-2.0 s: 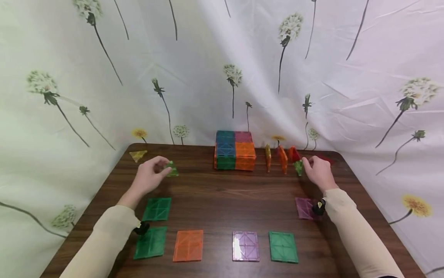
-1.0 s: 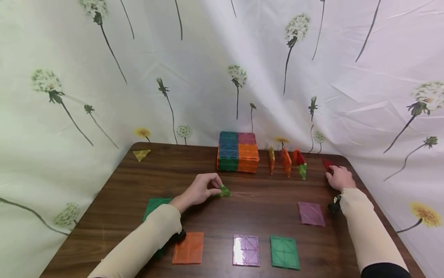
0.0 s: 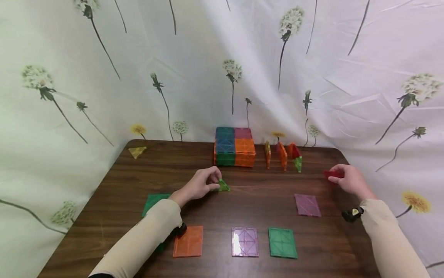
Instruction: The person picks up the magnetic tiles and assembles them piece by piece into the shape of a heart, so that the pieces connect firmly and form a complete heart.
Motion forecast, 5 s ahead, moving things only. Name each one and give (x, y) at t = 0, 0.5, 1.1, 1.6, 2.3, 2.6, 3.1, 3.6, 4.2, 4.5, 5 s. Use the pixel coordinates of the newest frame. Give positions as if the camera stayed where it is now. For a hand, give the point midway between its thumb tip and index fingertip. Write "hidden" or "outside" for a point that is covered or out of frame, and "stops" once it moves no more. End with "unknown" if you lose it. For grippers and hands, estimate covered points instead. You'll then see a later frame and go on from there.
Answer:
light green triangle tile: (223, 186) (226, 187) (227, 186) (230, 187) (235, 186) (242, 182) stops
red triangle tile: (333, 175) (293, 178) (248, 180) (236, 183) (245, 184) (250, 186) stops
yellow triangle tile: (137, 151) (137, 151) (137, 151) (137, 151) (137, 151) (137, 151) (137, 151) (138, 151) (145, 162) (149, 163) (194, 168)
left hand: (211, 183) (214, 184) (216, 184) (219, 184) (212, 176) (192, 167) (147, 156) (132, 157) (135, 162) (140, 161) (184, 162)
right hand: (319, 176) (281, 180) (237, 180) (228, 182) (238, 181) (245, 183) stops

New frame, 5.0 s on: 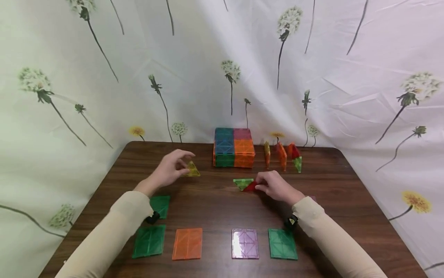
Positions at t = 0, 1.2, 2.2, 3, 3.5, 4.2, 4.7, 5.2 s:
yellow triangle tile: (192, 170) (232, 187) stops
green square tile: (160, 205) (160, 205) (160, 205) (164, 205) (162, 203) (194, 189) (212, 188) (206, 190)
left hand: (183, 164) (219, 184) (213, 183) (161, 205) (158, 206) (185, 185) (201, 184) (197, 183)

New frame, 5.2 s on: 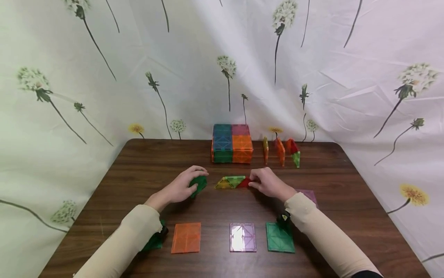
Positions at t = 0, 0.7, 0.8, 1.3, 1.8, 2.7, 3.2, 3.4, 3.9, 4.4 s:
green square tile: (199, 185) (204, 186) (204, 185) (215, 188) (216, 184) stops
yellow and orange trapezoid of triangle tiles: (266, 150) (266, 150) (266, 150) (266, 150) (266, 150) (264, 148) (264, 148) (266, 149) (273, 156) (258, 182)
left hand: (195, 179) (200, 184) (201, 184) (211, 189) (212, 185) (210, 185) (210, 184) stops
right hand: (240, 184) (240, 184) (240, 184) (240, 184) (238, 181) (256, 153) (262, 151) (265, 152) (274, 160) (263, 184)

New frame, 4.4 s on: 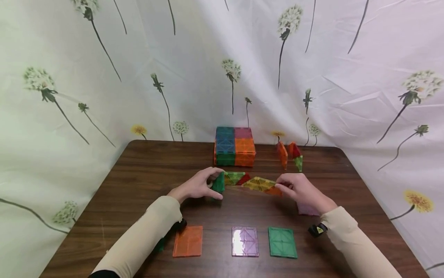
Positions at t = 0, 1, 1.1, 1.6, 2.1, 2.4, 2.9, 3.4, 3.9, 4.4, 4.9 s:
yellow and orange trapezoid of triangle tiles: (262, 185) (239, 191) (239, 191) (238, 192) stops
purple square tile: (307, 208) (307, 208) (307, 208) (307, 208) (307, 208) (307, 208) (305, 204) (283, 197) (256, 189) (252, 186) (252, 187)
right hand: (266, 187) (240, 190) (240, 190) (239, 191) (247, 187) (272, 190) (293, 206) (271, 190) (247, 181) stops

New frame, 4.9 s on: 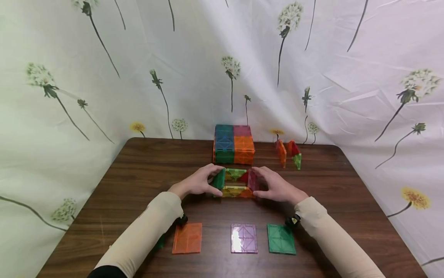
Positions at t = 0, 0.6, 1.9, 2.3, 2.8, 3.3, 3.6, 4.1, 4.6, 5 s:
green square tile: (161, 244) (161, 244) (161, 244) (155, 234) (162, 216) (200, 184) (223, 176) (238, 177) stops
left hand: (215, 181) (215, 180) (189, 194) (153, 227) (157, 216) (195, 185) (217, 177) (233, 176) (230, 177) (217, 178)

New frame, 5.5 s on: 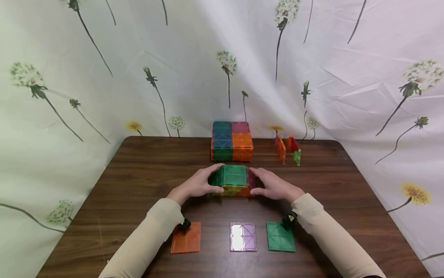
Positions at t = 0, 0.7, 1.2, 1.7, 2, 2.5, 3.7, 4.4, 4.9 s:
light green triangle tile: hidden hidden (230, 168) (232, 162) (232, 158) (233, 158) (216, 160) (205, 145) (206, 134)
red triangle tile: hidden hidden (242, 164) (242, 158) (241, 154) (242, 153) (228, 161) (213, 154) (211, 144)
yellow triangle tile: hidden hidden (221, 165) (223, 159) (224, 155) (226, 153) (213, 151) (209, 139) (213, 129)
purple square tile: (252, 179) (250, 174) (248, 172) hidden hidden hidden (231, 174) (214, 167) (209, 156)
green square tile: (235, 175) (234, 176) (233, 182) (233, 174) (233, 171) (235, 171) (215, 174) hidden hidden
left hand: (216, 176) (216, 171) (218, 171) (218, 164) (218, 161) (222, 160) (204, 165) (198, 155) (197, 149)
right hand: (240, 179) (237, 173) (236, 168) (235, 161) (235, 159) (236, 150) (227, 162) (238, 158) (236, 157)

